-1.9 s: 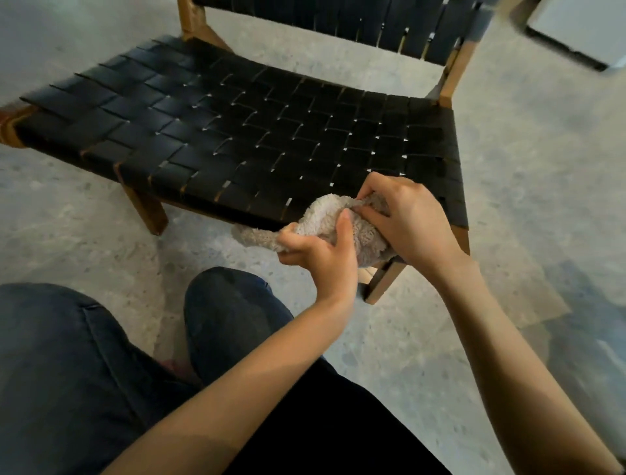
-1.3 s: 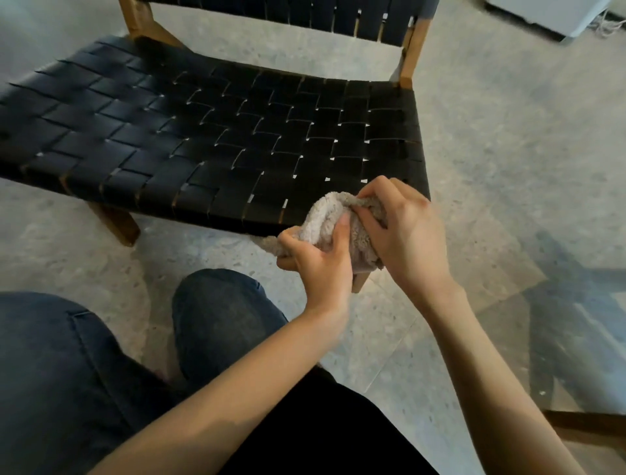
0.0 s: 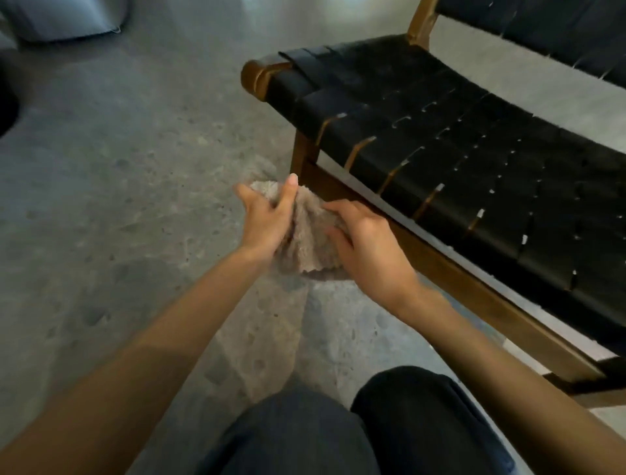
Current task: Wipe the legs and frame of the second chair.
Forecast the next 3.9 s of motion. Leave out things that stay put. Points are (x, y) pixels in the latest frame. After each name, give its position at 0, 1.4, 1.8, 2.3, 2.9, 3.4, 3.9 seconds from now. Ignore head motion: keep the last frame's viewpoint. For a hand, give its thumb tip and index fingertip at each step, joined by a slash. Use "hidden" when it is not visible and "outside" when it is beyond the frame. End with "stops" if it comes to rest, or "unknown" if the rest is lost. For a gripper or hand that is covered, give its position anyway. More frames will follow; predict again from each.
grey fluffy cloth: (305, 233) (309, 188) (318, 191) (376, 236) (498, 323) (513, 340) (444, 279)
left hand: (291, 173)/(262, 181) (297, 192)/(291, 174) (310, 200)/(299, 179) (365, 241)/(359, 225) (483, 328)/(477, 314) (494, 337)/(479, 324) (434, 285)/(435, 281)
right hand: (327, 224)/(318, 203) (305, 177)/(323, 154) (313, 184)/(328, 157) (369, 226)/(383, 196) (490, 318)/(515, 291) (522, 340)/(557, 315) (453, 281)/(465, 252)

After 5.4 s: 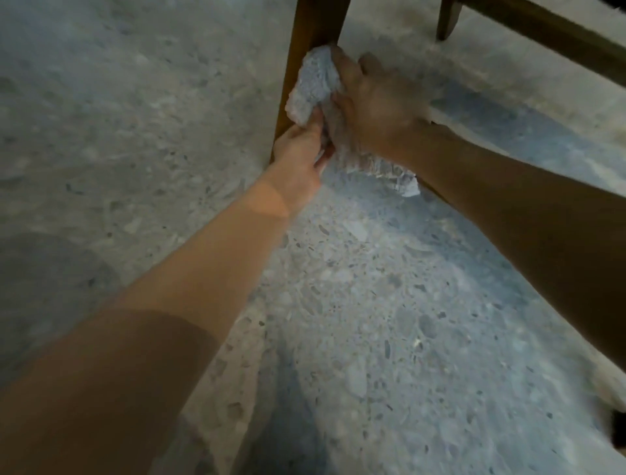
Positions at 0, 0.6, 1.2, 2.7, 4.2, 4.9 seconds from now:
grey fluffy cloth: (331, 113) outside (319, 26) (434, 319) outside outside
left hand: (317, 115)/(322, 127) outside (289, 57)/(297, 41) (435, 293)/(423, 275) outside outside
right hand: (337, 93)/(337, 34) outside (303, 67)/(324, 15) (495, 313)/(467, 278) outside outside

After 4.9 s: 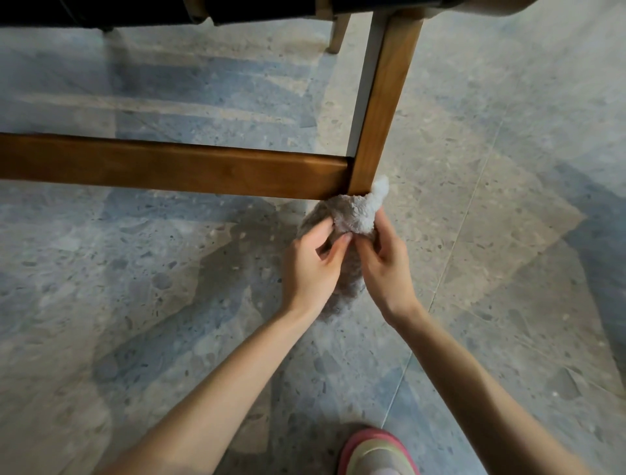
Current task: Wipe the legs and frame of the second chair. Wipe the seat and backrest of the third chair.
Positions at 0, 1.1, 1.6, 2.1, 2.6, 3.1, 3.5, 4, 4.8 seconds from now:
grey fluffy cloth: (349, 230) (364, 84) (361, 133) (319, 188) (343, 266) (129, 284) outside hidden hidden
left hand: (347, 236)/(350, 214) (364, 107)/(355, 67) (358, 160)/(353, 123) (335, 239)/(331, 212) (335, 261)/(323, 226) (102, 274)/(93, 268) outside unknown
right hand: (359, 234)/(354, 204) (395, 94)/(403, 55) (377, 153)/(376, 124) (357, 231)/(346, 222) (361, 257)/(356, 261) (148, 271)/(141, 250) outside unknown

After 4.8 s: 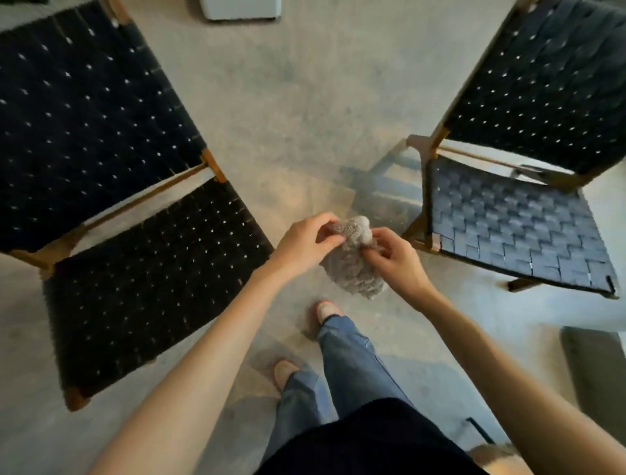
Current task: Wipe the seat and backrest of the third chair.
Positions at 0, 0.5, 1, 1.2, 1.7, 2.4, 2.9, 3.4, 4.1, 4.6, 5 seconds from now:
grey fluffy cloth: (351, 259) (453, 150) (533, 126) (534, 120) (468, 163) (454, 210) (452, 234) (454, 219) (455, 204) (477, 200) (482, 201)
left hand: (342, 238)/(340, 223) (448, 128)/(450, 122) (535, 111)/(531, 110) (539, 114)/(535, 113) (487, 164)/(486, 167) (465, 182)/(476, 184) (466, 192)/(479, 194) (464, 181)/(477, 183) (455, 192)/(486, 191) (496, 168)/(505, 172) (494, 168)/(503, 170)
right hand: (363, 251)/(358, 240) (459, 150)/(467, 140) (537, 124)/(546, 130) (532, 126)/(544, 125) (483, 173)/(482, 181) (451, 183)/(468, 190) (460, 229)/(475, 237) (455, 201)/(469, 204) (489, 207)/(493, 204) (506, 211)/(518, 213) (522, 221)/(526, 211)

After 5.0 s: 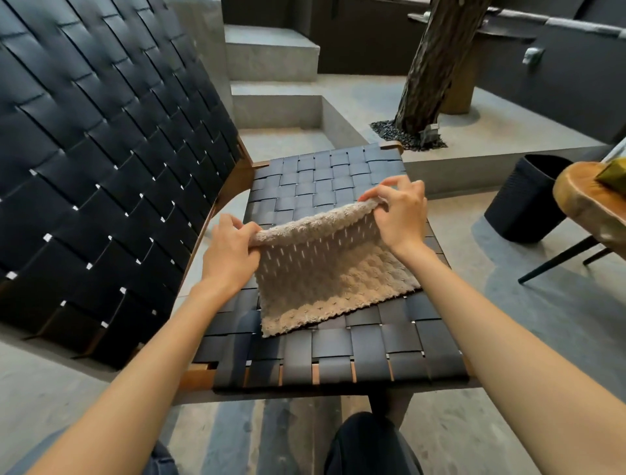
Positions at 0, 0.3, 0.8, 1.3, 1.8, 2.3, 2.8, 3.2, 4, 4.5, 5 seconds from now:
grey fluffy cloth: (328, 266) (331, 282) (339, 285) (373, 288) (346, 307) (362, 309) (442, 319) (435, 285) (387, 322) (443, 320) (296, 311)
left hand: (253, 245)/(258, 229) (267, 271)/(278, 271) (296, 279)/(299, 264) (336, 296)/(336, 260) (295, 294)/(303, 271) (292, 289)/(298, 267) (355, 296)/(353, 274) (350, 298)/(352, 275) (303, 311)/(308, 287) (282, 323)/(287, 299) (224, 318)/(227, 293)
right hand: (384, 203)/(362, 197) (394, 255)/(374, 253) (405, 262)/(414, 253) (429, 249)/(431, 241) (333, 318)/(328, 304) (332, 308)/(330, 281) (415, 335)/(422, 292) (412, 288)/(411, 258) (347, 345)/(343, 305) (398, 328)/(393, 291) (261, 336)/(258, 303)

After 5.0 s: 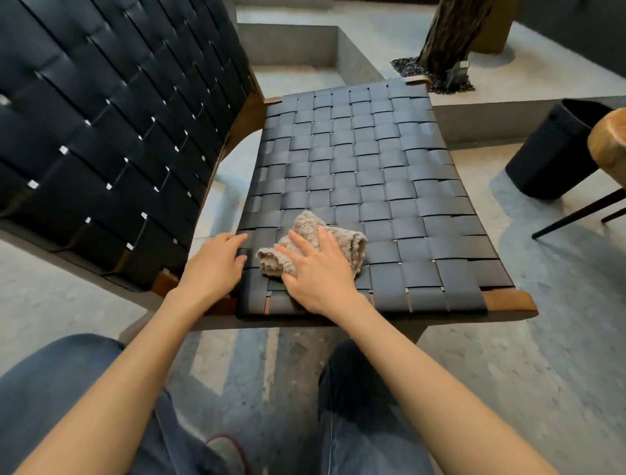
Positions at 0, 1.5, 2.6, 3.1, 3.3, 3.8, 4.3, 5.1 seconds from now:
grey fluffy cloth: (315, 247) (271, 253) (438, 191) (417, 107) (414, 88) (424, 120) (458, 200) (454, 224)
left hand: (243, 252)/(244, 229) (213, 247)/(218, 214) (368, 189)/(372, 170) (389, 137)/(386, 119) (397, 134)/(387, 117) (392, 140)/(385, 123) (390, 179)/(385, 160) (371, 189)/(370, 170)
right hand: (280, 269)/(276, 238) (255, 278)/(237, 264) (426, 198)/(427, 171) (409, 113)/(411, 90) (404, 92)/(409, 72) (423, 129)/(413, 113) (454, 216)/(439, 190) (418, 227)/(417, 203)

